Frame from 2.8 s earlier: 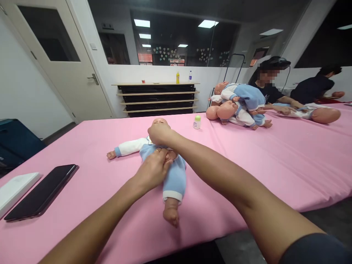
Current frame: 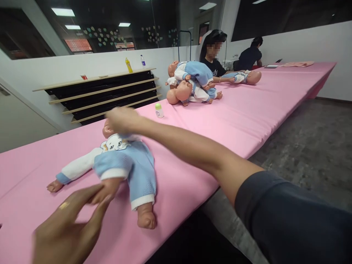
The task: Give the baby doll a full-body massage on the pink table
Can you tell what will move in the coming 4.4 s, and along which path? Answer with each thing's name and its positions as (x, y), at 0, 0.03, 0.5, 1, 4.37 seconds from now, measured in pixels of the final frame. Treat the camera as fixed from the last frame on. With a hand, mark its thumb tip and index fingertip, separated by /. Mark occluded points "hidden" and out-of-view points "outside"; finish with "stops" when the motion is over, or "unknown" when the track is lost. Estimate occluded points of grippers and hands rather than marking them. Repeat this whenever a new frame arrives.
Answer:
baby doll in blue and white outfit: (125, 155) (125, 156) (121, 159) (117, 162) (112, 160)

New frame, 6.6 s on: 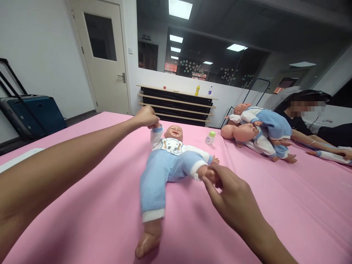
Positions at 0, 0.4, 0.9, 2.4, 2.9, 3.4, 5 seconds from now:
left hand: (159, 125)/(157, 125) (173, 132)/(171, 131) (143, 130)/(141, 132) (181, 133)/(180, 135) (140, 129)/(137, 131) (138, 135)/(135, 133) (153, 152)/(156, 144)
right hand: (205, 177)/(205, 173) (185, 171)/(183, 169) (213, 216)/(213, 211) (176, 155)/(177, 157) unknown

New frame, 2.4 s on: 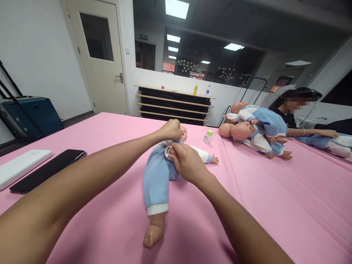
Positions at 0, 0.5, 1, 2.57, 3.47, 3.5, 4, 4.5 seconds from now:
baby doll in blue and white outfit: (165, 158) (171, 159) (172, 159) (170, 160) (170, 160) (170, 161) (169, 161) (170, 164)
left hand: (180, 132)/(179, 134) (139, 129)/(135, 131) (137, 134)/(134, 133) (152, 151)/(155, 144) (167, 149)/(169, 140) (167, 150)/(170, 141) (167, 149)/(165, 141) (147, 192)/(151, 193)

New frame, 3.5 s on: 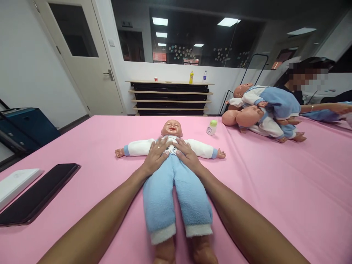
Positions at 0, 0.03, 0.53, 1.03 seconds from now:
baby doll in blue and white outfit: (173, 163) (173, 163) (173, 164) (174, 172)
left hand: (168, 151)/(169, 139) (169, 152)/(171, 141) (168, 150)/(164, 141) (149, 211)/(155, 210)
right hand: (177, 151)/(175, 140) (177, 152)/(174, 142) (177, 151)/(181, 141) (201, 196)/(194, 197)

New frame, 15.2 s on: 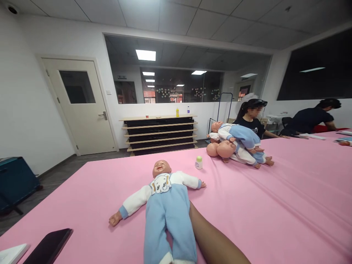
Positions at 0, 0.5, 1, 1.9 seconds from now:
baby doll in blue and white outfit: hidden (170, 207) (172, 215) (173, 214)

